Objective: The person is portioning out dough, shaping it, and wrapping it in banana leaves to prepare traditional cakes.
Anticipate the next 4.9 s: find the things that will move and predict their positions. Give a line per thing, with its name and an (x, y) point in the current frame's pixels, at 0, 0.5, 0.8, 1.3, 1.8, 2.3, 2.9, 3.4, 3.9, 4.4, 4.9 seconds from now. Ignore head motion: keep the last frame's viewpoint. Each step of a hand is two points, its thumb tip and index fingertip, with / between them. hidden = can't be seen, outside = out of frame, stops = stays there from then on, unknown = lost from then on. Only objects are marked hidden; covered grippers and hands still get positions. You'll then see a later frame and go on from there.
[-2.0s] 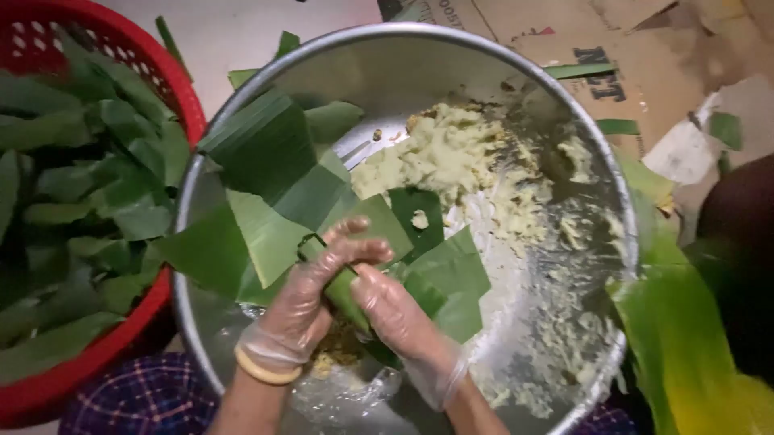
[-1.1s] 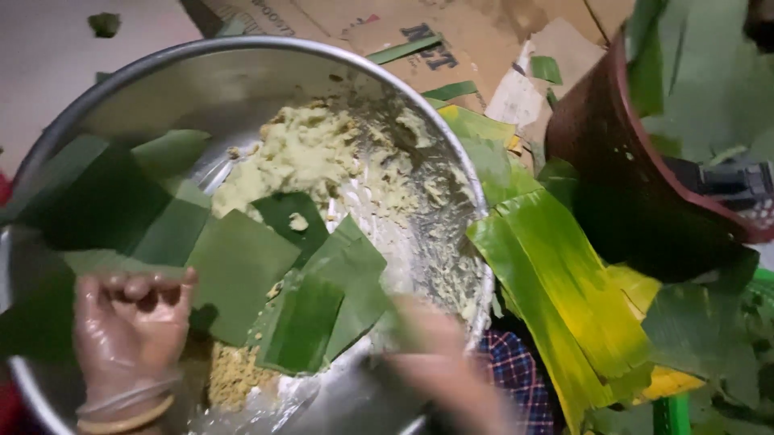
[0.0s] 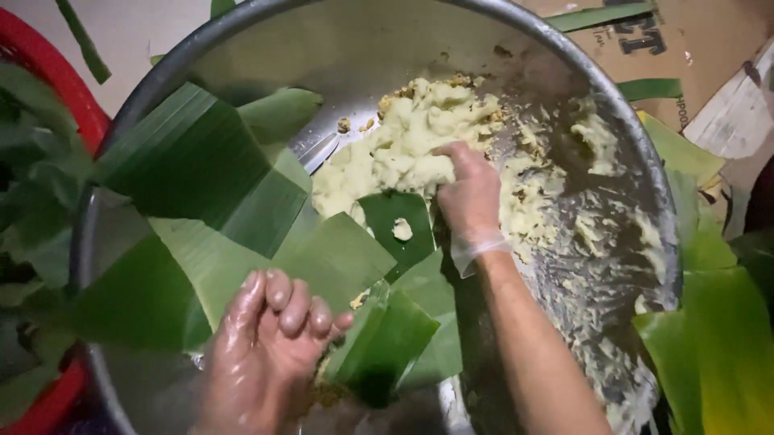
pale dough portion: (443, 167) (281, 351) (318, 332) (273, 334) (276, 352) (306, 326) (342, 355) (269, 349) (301, 354) (289, 320) (170, 311)
small dough scrap: (402, 230) (402, 230) (402, 230) (370, 263) (324, 312) hidden hidden hidden hidden hidden hidden
left hand: (247, 277)/(266, 305) (276, 331)/(322, 263) (287, 320)/(324, 289) (242, 292)/(275, 276) (278, 330)/(280, 293) (274, 352)/(312, 278) (247, 311)/(250, 279) (250, 313)/(280, 279) (303, 349)/(324, 276) (315, 339)/(305, 256) (127, 290)/(167, 261)
right hand: (454, 189)/(434, 154) (300, 399)/(253, 367) (322, 362)/(303, 305) (403, 239)/(400, 217) (330, 330)/(329, 314) (282, 343)/(318, 242) (349, 284)/(335, 310) (273, 377)/(258, 352) (309, 336)/(304, 308) (308, 342)/(297, 305) (283, 364)/(273, 355)

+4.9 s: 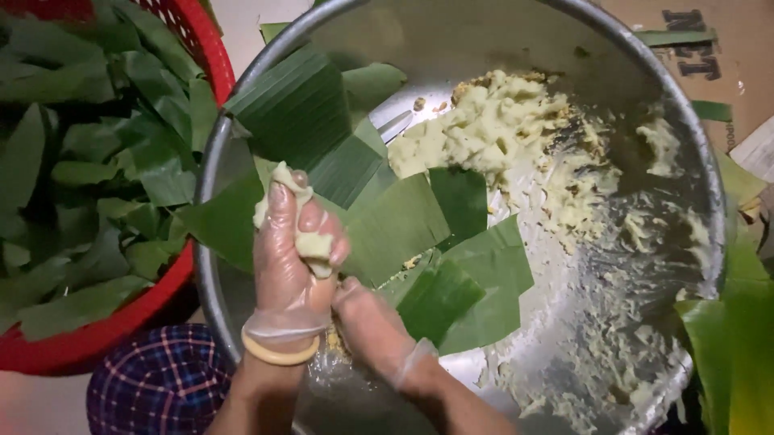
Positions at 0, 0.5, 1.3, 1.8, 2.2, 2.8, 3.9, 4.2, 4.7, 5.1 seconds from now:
pale dough portion: (296, 220) (295, 222) (337, 212) (328, 225) (338, 248) (383, 248) (406, 259) (398, 246) (369, 254) (334, 246)
pinch of yellow filling: hidden hidden hidden (397, 283) (432, 246) (388, 246) hidden hidden hidden hidden
left hand: (276, 195)/(297, 183) (266, 195)/(286, 185) (354, 227)/(337, 171) (336, 214)/(342, 186) (352, 243)/(348, 222) (370, 227)/(396, 210) (350, 234)/(390, 202) (366, 247)/(378, 214) (373, 246)/(374, 212) (352, 241)/(334, 209)
right hand: (341, 312)/(333, 304) (354, 321)/(353, 318) (363, 329)/(347, 319) (387, 298)/(382, 292) (417, 264)/(419, 240) (389, 260)/(383, 244) (407, 270)/(393, 234) (390, 240)/(405, 190) (360, 278)/(381, 203) (356, 283)/(348, 257)

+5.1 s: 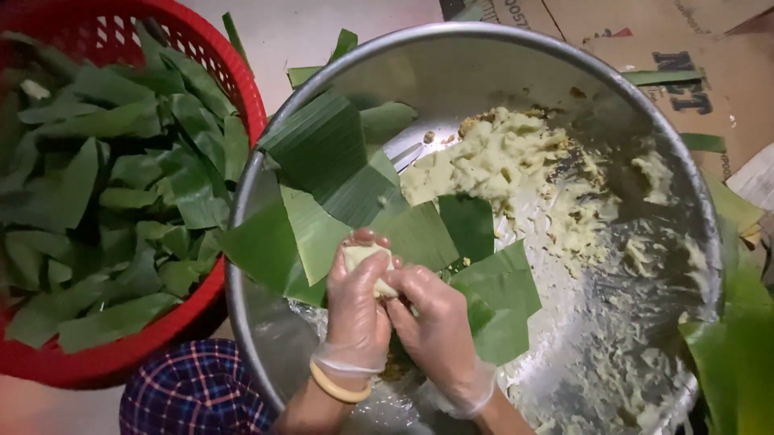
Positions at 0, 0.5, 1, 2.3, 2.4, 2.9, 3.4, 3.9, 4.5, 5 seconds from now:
pale dough portion: (369, 268) (336, 252) (495, 278) (475, 283) (485, 279) (486, 273) (484, 282) (475, 287) (408, 273) (384, 275)
glossy green banana leaf wrapper: (476, 314) (476, 314) (476, 314) (459, 261) (467, 286) (474, 324) (472, 241) (437, 266) (416, 258) (392, 252)
matte ribbed banana leaf square: (414, 239) (414, 239) (414, 239) (437, 236) (438, 240) (430, 233) stops
left hand: (385, 265)/(369, 234) (345, 235)/(328, 212) (458, 287)/(452, 248) (436, 256)/(395, 216) (403, 256)/(370, 201) (442, 310)/(440, 311) (445, 288)/(453, 248) (420, 280)/(421, 292) (398, 251)/(411, 234) (374, 253)/(398, 246)
right hand: (389, 305)/(382, 280) (456, 262)/(461, 241) (502, 247)/(498, 222) (462, 258)/(457, 239) (474, 246)/(468, 231) (483, 247)/(475, 229) (484, 259)/(474, 242) (484, 276)/(475, 242) (408, 283)/(411, 233) (385, 298)/(384, 245)

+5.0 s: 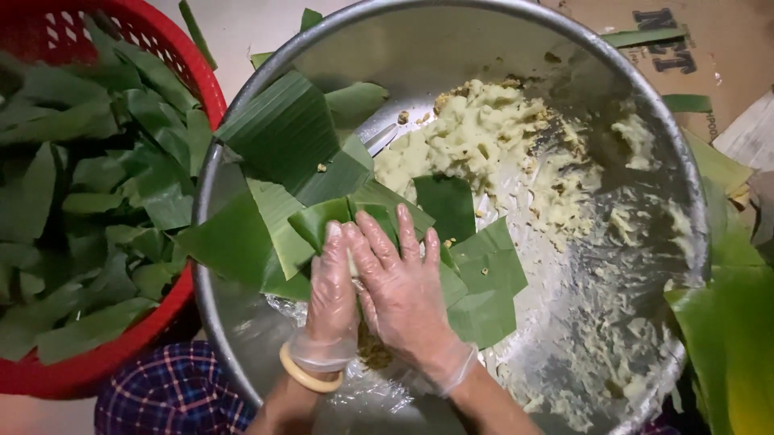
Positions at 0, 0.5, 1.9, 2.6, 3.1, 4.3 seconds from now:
pale dough portion: (351, 260) (347, 245) (340, 251) (382, 225) (387, 234) hidden
glossy green banana leaf wrapper: (342, 236) (337, 232) (337, 235) (380, 219) (381, 222) (366, 268)
left hand: (334, 237)/(365, 228) (316, 227)/(338, 233) (347, 208)/(341, 266) (367, 250)/(364, 239) (388, 238)/(395, 247) (333, 217)/(352, 253)
right hand: (356, 283)/(347, 228) (345, 287)/(333, 236) (354, 286)/(361, 267) (397, 250)/(409, 222) (371, 268)/(376, 240) (362, 282)/(356, 239)

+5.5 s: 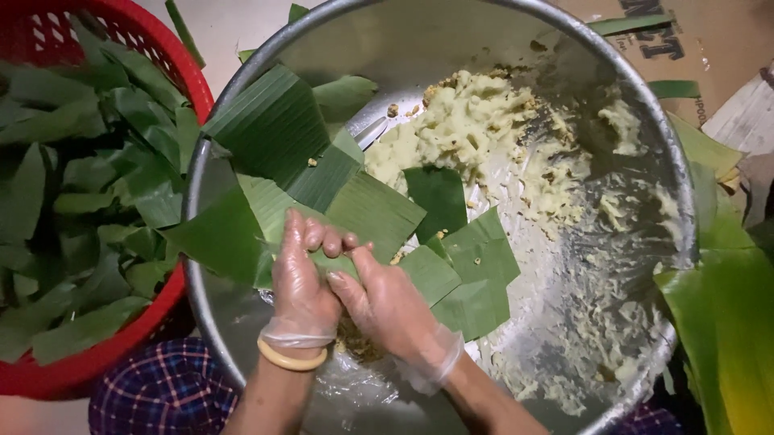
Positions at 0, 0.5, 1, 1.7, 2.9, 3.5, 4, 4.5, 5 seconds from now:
glossy green banana leaf wrapper: (337, 266) (529, 334) hidden hidden hidden hidden hidden hidden hidden
pale banana leaf piece with torn strip: (426, 275) (426, 275) (426, 275) (390, 266) (402, 256) (310, 323) (358, 288) (310, 280) (310, 280)
pale dough portion: hidden hidden hidden (464, 115) (501, 140) (375, 262) (417, 201) (478, 217) (342, 255)
left hand: (284, 211)/(306, 248) (308, 213)/(327, 200) (316, 199)/(328, 202) (302, 211)/(317, 207) (320, 214)/(335, 211) (316, 222)/(356, 210) (381, 268)/(364, 187) (373, 253)/(383, 213) (337, 237)/(351, 206)
right hand: (339, 279)/(348, 277) (563, 336)/(526, 318) unknown

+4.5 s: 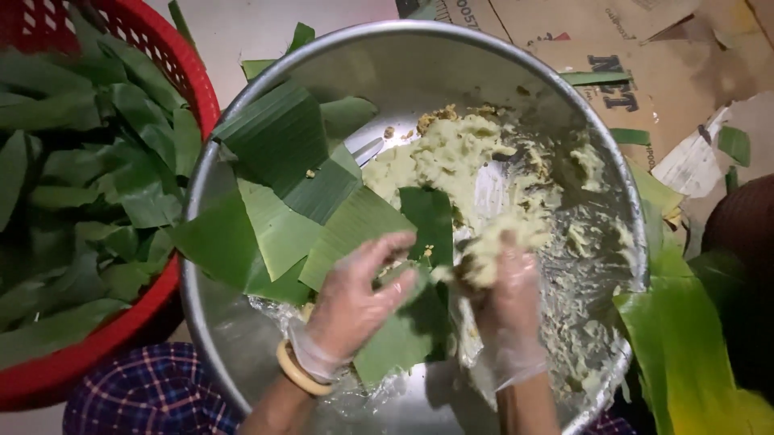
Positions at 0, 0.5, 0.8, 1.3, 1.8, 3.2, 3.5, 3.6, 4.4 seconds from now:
pale dough portion: (499, 248) (381, 280) (356, 267) (347, 262) (352, 281) (329, 231) (313, 231) (315, 228) (321, 234)
pinch of yellow filling: hidden hidden hidden hidden hidden hidden (368, 333) (350, 364) hidden
left hand: (406, 278)/(412, 240) (380, 262)/(391, 234) (352, 254)/(355, 235) (329, 236)/(350, 220) (320, 232)/(347, 249) (353, 246)/(345, 208) (333, 235)/(330, 206) stops
right hand: (503, 232)/(481, 246) (383, 302)/(381, 257) (358, 301)/(362, 249) (375, 290)/(374, 247) (357, 312)/(360, 285) (331, 355)/(335, 354) (364, 354)/(352, 349) (355, 380)/(339, 380) (340, 334)/(336, 329)

